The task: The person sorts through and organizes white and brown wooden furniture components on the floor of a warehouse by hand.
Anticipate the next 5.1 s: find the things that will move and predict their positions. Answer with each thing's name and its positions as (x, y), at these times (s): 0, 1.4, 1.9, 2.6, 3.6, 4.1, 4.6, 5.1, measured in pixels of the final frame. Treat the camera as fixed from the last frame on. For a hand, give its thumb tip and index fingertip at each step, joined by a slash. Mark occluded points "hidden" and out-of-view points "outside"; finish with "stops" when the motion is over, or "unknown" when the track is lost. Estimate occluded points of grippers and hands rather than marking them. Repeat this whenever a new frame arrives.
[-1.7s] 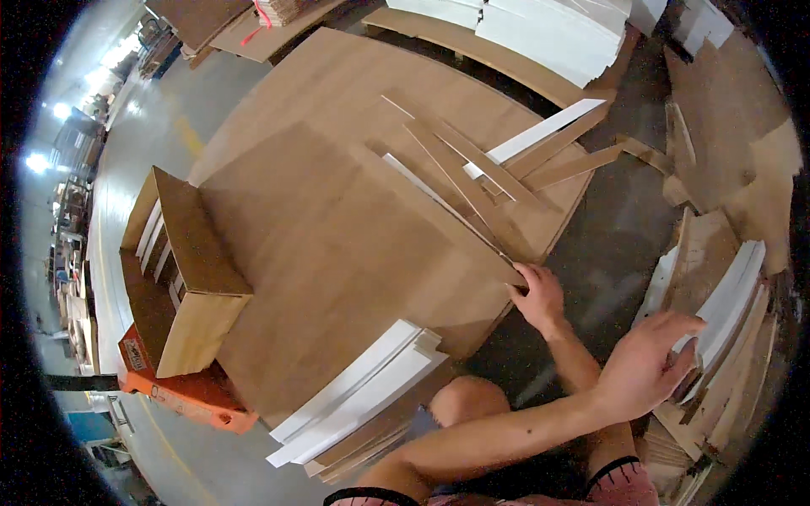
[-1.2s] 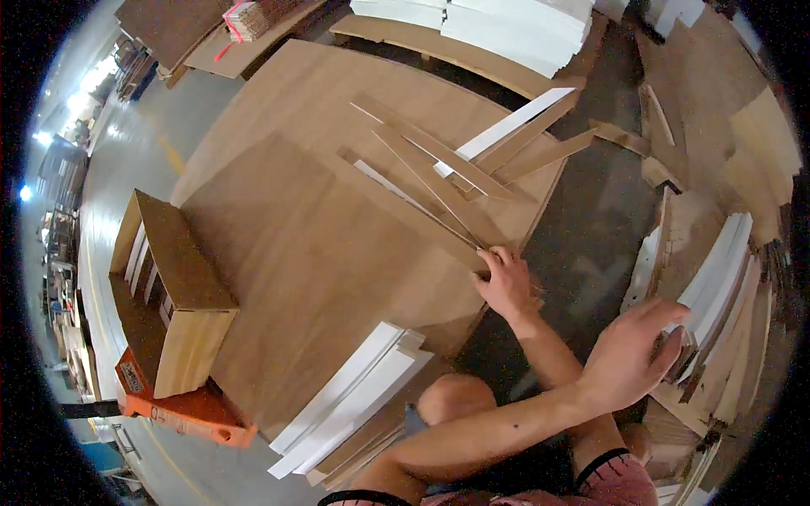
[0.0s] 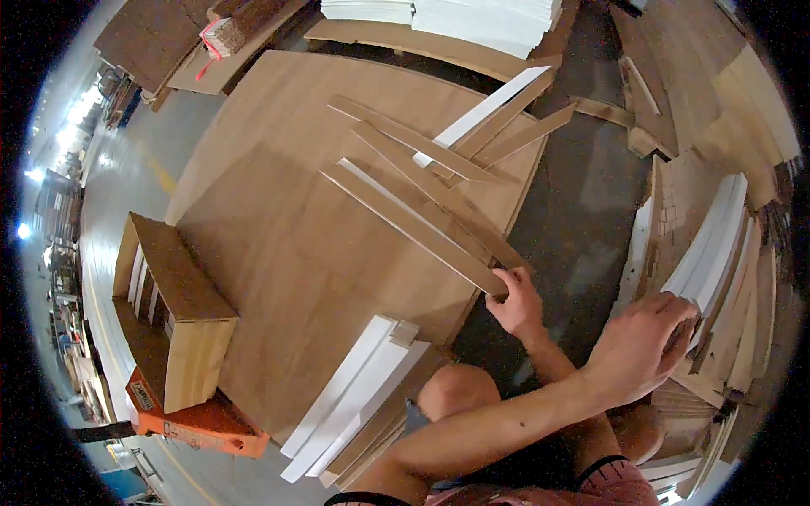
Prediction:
small bunch of brown strips: (415, 228) (412, 229) (429, 240) stops
brown wooden strip: (415, 139) (415, 139) (409, 133) (410, 151) (432, 156) (422, 185) (449, 188) hidden
brown mitred strip: (497, 121) (497, 121) (497, 121) (515, 147) hidden hidden hidden hidden
brown mitred strip: (521, 139) (521, 139) (521, 139) (551, 246) (495, 228) hidden hidden hidden
left hand: (683, 330)/(687, 308) (681, 342)/(689, 317) (660, 307)/(667, 281) (666, 308)/(671, 279) (654, 287)/(658, 258) (666, 299)/(667, 279) (672, 306)/(673, 282) (654, 292)/(656, 266)
right hand: (489, 295)/(497, 269) (488, 294)/(494, 266) (466, 183)/(469, 150) (467, 210)/(473, 187) (496, 198)/(489, 166) (477, 227)/(479, 192) (509, 246)/(517, 216) (518, 256)/(524, 220)

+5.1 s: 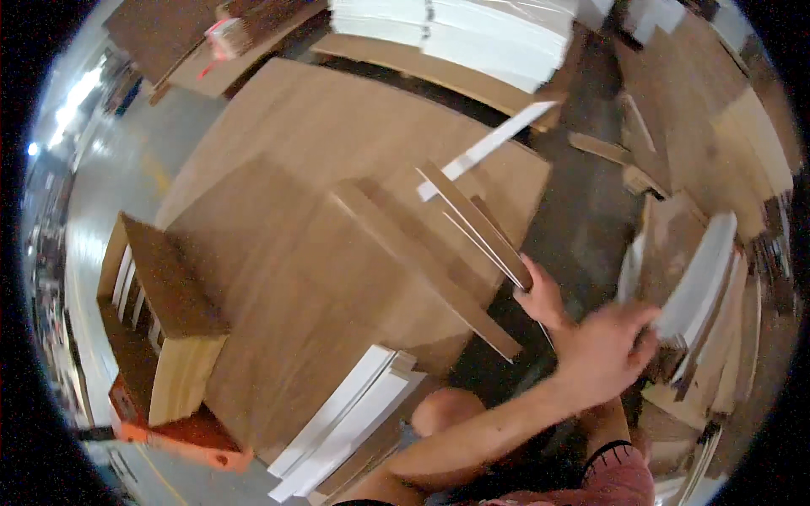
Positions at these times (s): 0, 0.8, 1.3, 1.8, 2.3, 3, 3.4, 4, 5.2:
bundle of brown and white strips: (487, 237) (517, 289) (565, 274) (498, 304) (431, 270) (453, 287) (449, 284) (447, 300) (415, 301)
left hand: (650, 333)/(652, 309) (477, 230)/(451, 201) (533, 268)/(516, 244) (439, 253)/(449, 244) (395, 287)/(387, 283) (452, 298)/(451, 266) (479, 331)/(480, 297) (431, 328)/(445, 321) (409, 327)/(424, 314)
right hand: (517, 292)/(524, 258) (498, 359)/(503, 308) (527, 376)/(541, 316) (488, 374)/(503, 328) (468, 316)/(470, 292) (561, 338)/(547, 334) (552, 323)/(528, 312) (522, 327)/(528, 314) (497, 344)/(505, 328)

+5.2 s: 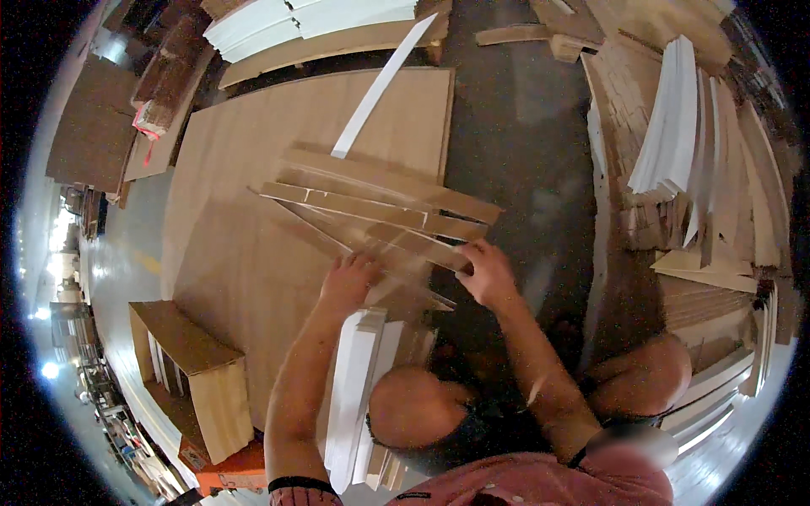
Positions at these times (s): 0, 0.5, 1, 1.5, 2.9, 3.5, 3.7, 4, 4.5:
bundle of brown and white strips: (357, 253) (353, 251) (342, 250) (340, 252) (348, 243) stops
brown strips with white-flecked edges: (386, 202) (386, 202) (386, 202) (386, 202) (386, 183) (385, 191) (375, 184) (371, 193) (380, 205)
left hand: (370, 280)/(380, 263) (371, 279)/(382, 259) (357, 266)/(351, 245) (336, 271)/(315, 260) (361, 269)/(332, 255) (355, 271)/(324, 260) unknown
right hand: (456, 266)/(459, 247) (479, 227)/(481, 217) (441, 263)/(436, 248) (439, 234)/(439, 212) (455, 221)/(441, 197) (429, 246)/(421, 206) (441, 234)/(434, 197) (435, 237)/(431, 205) (408, 142)/(396, 126)

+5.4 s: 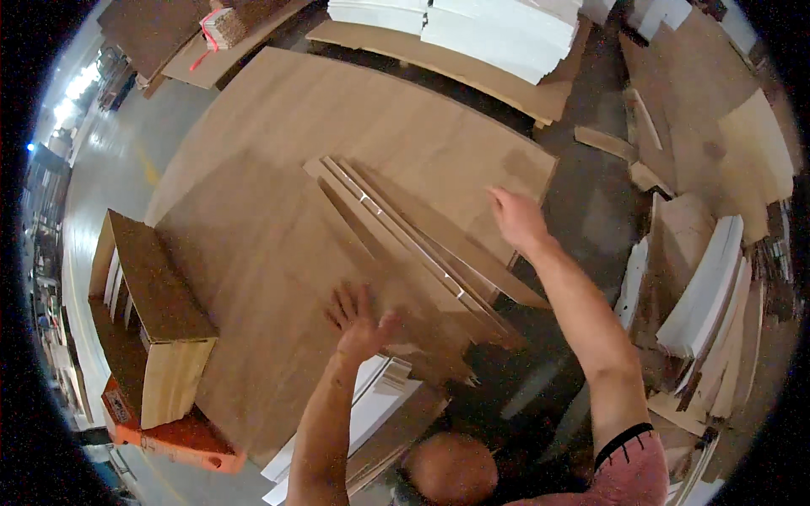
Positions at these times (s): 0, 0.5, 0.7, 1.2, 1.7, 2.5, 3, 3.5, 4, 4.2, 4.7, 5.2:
white-faced strip with mitred end: (487, 213) (418, 232) (438, 234) hidden hidden hidden hidden hidden hidden hidden hidden hidden
bundle of brown and white strips: (392, 278) (392, 278) (392, 278) (385, 266) (376, 266) (400, 329) (405, 327) (443, 354) (437, 364) (434, 361) (532, 281) (744, 313)
left hand: (389, 316)/(356, 287) (391, 318)/(359, 289) (390, 312)/(355, 284) (379, 307)/(354, 285) (390, 284)/(384, 282) (355, 276)/(362, 277) (302, 223)/(276, 208) (342, 255)/(348, 255) (356, 271)/(357, 254) (348, 265)/(347, 248) (461, 325)/(457, 280) (693, 377)/(695, 346)
right hand: (487, 200)/(487, 190) (485, 274)/(489, 244) (499, 295)/(505, 263) (423, 335)/(438, 302) (424, 352)/(432, 325) (461, 393)/(471, 375) (454, 388)/(461, 368) (470, 398)/(479, 371) (455, 390)/(467, 372) (453, 385)/(461, 368) (528, 366)/(529, 346) (733, 311)/(727, 298)

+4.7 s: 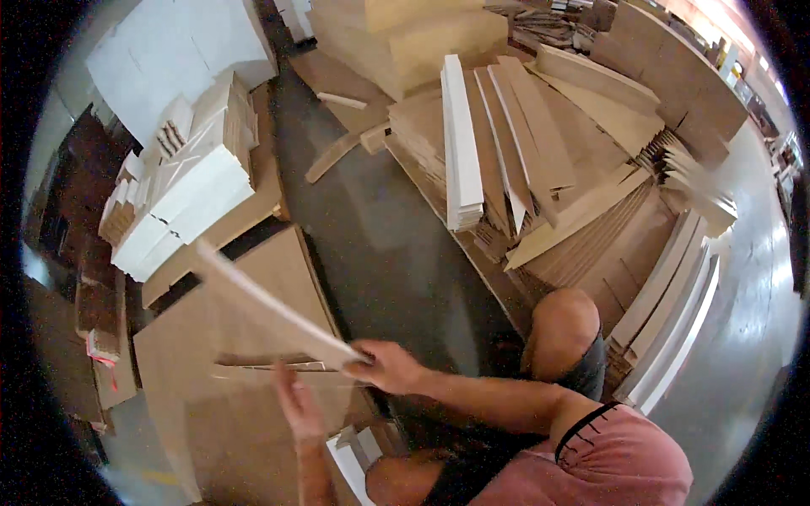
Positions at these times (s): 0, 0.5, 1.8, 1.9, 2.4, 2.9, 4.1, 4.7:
bundle of brown and white strips: (297, 326) (458, 119) (479, 140) (484, 137) (480, 136) (479, 137) (461, 158) hidden
left hand: (297, 384)/(280, 365) (468, 224)/(443, 206) (501, 215)/(500, 219) (505, 213)/(504, 217) (507, 218)/(498, 218) (505, 226)/(495, 224) (295, 305)/(294, 291) outside
right hand: (348, 367)/(347, 353) (451, 134)/(444, 132) (468, 128)/(464, 133) (469, 132)/(468, 134) (473, 125)/(478, 127) (472, 145)/(477, 137) (474, 189)/(460, 158) (339, 379)/(322, 356)

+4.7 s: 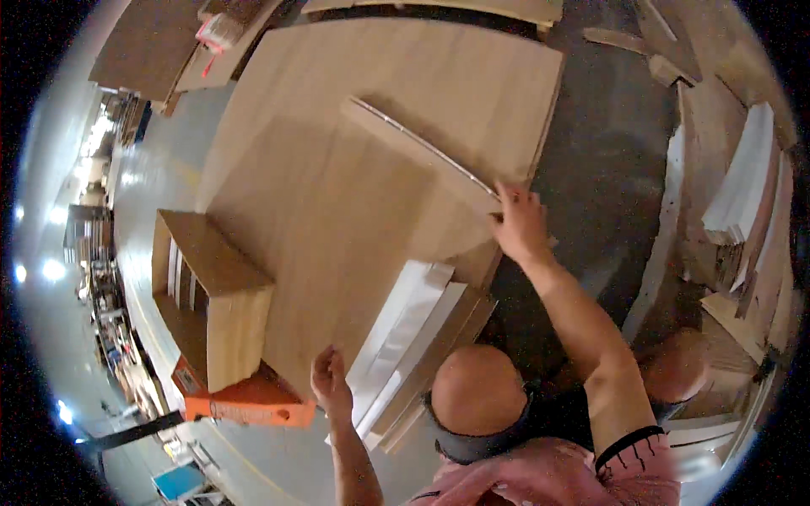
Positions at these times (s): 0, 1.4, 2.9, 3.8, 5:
brown strips with white-flecked edges: (430, 154) (454, 178) stops
stack of brown strips: (437, 354) (438, 361) (426, 358) (416, 364) (428, 363)
left hand: (333, 356)/(330, 347) (417, 397)/(393, 384) (408, 403)/(392, 393) (360, 369)/(359, 353) (379, 386)/(360, 359)
right hand: (489, 218)/(498, 183) (463, 304)/(483, 286) (457, 295)/(462, 283) (446, 328)/(451, 312) (437, 326)/(437, 308)

